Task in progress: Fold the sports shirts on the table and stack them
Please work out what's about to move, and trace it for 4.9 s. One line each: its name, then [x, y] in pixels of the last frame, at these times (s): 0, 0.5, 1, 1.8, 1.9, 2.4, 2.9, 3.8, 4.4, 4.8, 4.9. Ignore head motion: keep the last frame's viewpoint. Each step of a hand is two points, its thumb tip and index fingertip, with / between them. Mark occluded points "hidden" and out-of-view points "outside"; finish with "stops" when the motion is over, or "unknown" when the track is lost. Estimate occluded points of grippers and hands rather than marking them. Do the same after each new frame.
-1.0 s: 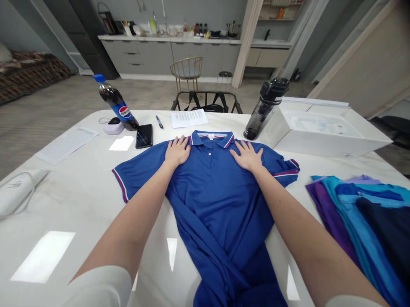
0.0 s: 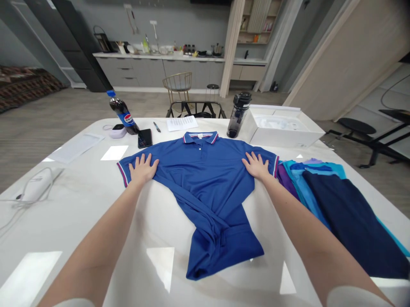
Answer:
royal blue polo shirt with striped trim: [206, 188] [208, 185] [204, 204] [202, 235] [203, 231] [203, 234] [204, 221] [204, 215] stops
left hand: [157, 160]/[150, 154] [201, 202]/[204, 198] [183, 263]/[174, 260] outside outside outside [127, 280]/[126, 267] [172, 223]/[173, 204] [200, 196]/[199, 181] [190, 186]/[186, 173] [196, 182]/[193, 170]
right hand: [244, 158]/[247, 153] [223, 198]/[219, 197] [241, 236]/[232, 230] outside/[260, 304] outside [265, 288]/[263, 275] [283, 258]/[290, 262] [241, 213]/[240, 196] [217, 193]/[216, 180] [219, 184]/[221, 172] [210, 183]/[211, 171]

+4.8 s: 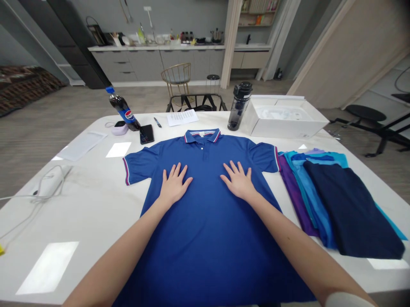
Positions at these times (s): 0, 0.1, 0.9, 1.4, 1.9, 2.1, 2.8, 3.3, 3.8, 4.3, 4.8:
royal blue polo shirt with striped trim: [206, 205] [207, 204] [212, 200] [215, 194] [210, 190] [203, 194] [202, 196] [200, 195] [206, 206] [202, 213] [199, 241]
left hand: [192, 178]/[188, 167] [198, 175]/[195, 164] [231, 145]/[232, 143] [244, 141]/[244, 140] [230, 127]/[230, 132] [198, 136]/[204, 144] [201, 150]/[201, 148] [214, 159]/[212, 150] [214, 160]/[213, 152] [241, 197]/[245, 198] [228, 205]/[234, 202]
right hand: [220, 176]/[222, 165] [212, 175]/[212, 164] [267, 147]/[269, 146] [279, 146]/[282, 148] [219, 121]/[227, 129] [220, 133]/[218, 134] [233, 130]/[233, 131] [222, 148]/[222, 142] [229, 166]/[229, 159] [271, 246]/[281, 254] outside

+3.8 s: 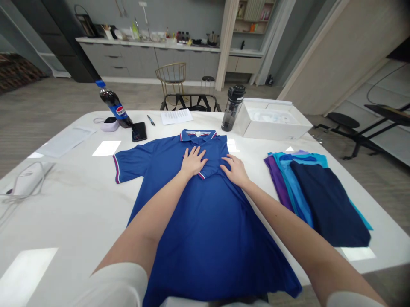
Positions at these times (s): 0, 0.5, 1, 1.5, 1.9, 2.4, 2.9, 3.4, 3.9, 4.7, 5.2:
royal blue polo shirt with striped trim: [199, 205] [195, 210] [191, 237] [182, 225] [178, 236] [182, 216] [191, 203] [190, 194] [183, 193] [190, 196] [195, 197]
left hand: [207, 159]/[206, 151] [233, 195]/[236, 196] [220, 202]/[226, 199] [220, 244]/[222, 241] [203, 244]/[210, 248] [221, 277]/[222, 272] [197, 152]/[191, 149] [190, 140]/[189, 141] [129, 151]/[122, 148] [192, 127]/[192, 131] [181, 146]/[180, 145]
right hand: [222, 165]/[222, 158] [260, 241]/[268, 247] outside outside/[239, 300] outside [232, 229]/[238, 230] [227, 152]/[226, 149] [224, 135]/[224, 136] [173, 139]/[173, 138] [193, 130]/[194, 131] [204, 155]/[209, 154]

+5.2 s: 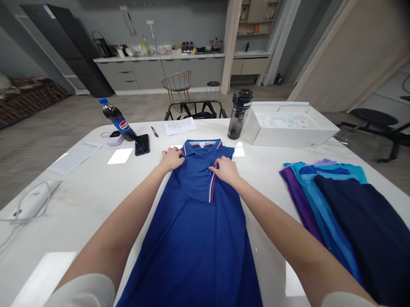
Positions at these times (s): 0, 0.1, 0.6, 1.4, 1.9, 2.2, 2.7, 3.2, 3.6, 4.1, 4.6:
royal blue polo shirt with striped trim: [200, 217] [200, 217] [207, 213] [207, 247] [201, 266] [201, 282] [206, 265] [205, 264] [205, 264] [207, 191] [208, 189]
left hand: [184, 159]/[183, 157] [183, 156]/[182, 157] [193, 147]/[193, 143] [179, 254]/[174, 241] outside outside outside outside outside [187, 192]/[180, 187] [186, 168]/[187, 170]
right hand: [209, 168]/[215, 167] [210, 165]/[214, 167] [225, 152]/[228, 151] [192, 229]/[186, 221] [197, 254]/[190, 253] [213, 278]/[204, 277] outside outside outside/[248, 299] [225, 193]/[233, 184] [233, 170]/[234, 172]

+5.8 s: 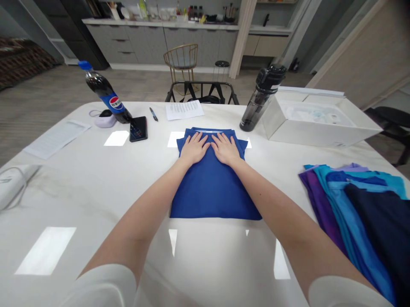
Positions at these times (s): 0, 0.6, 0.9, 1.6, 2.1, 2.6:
royal blue polo shirt with striped trim: [213, 175] [213, 174] [214, 179] [219, 207] [230, 285] [222, 249]
left hand: [209, 144]/[208, 137] [211, 176]/[209, 162] [213, 205]/[209, 183] [169, 258]/[182, 247] [181, 299]/[183, 285] [197, 190]/[189, 184]
right hand: [212, 143]/[212, 136] [222, 173]/[224, 161] [222, 199]/[224, 181] [267, 251]/[266, 251] [288, 294]/[285, 279] [246, 197]/[251, 192]

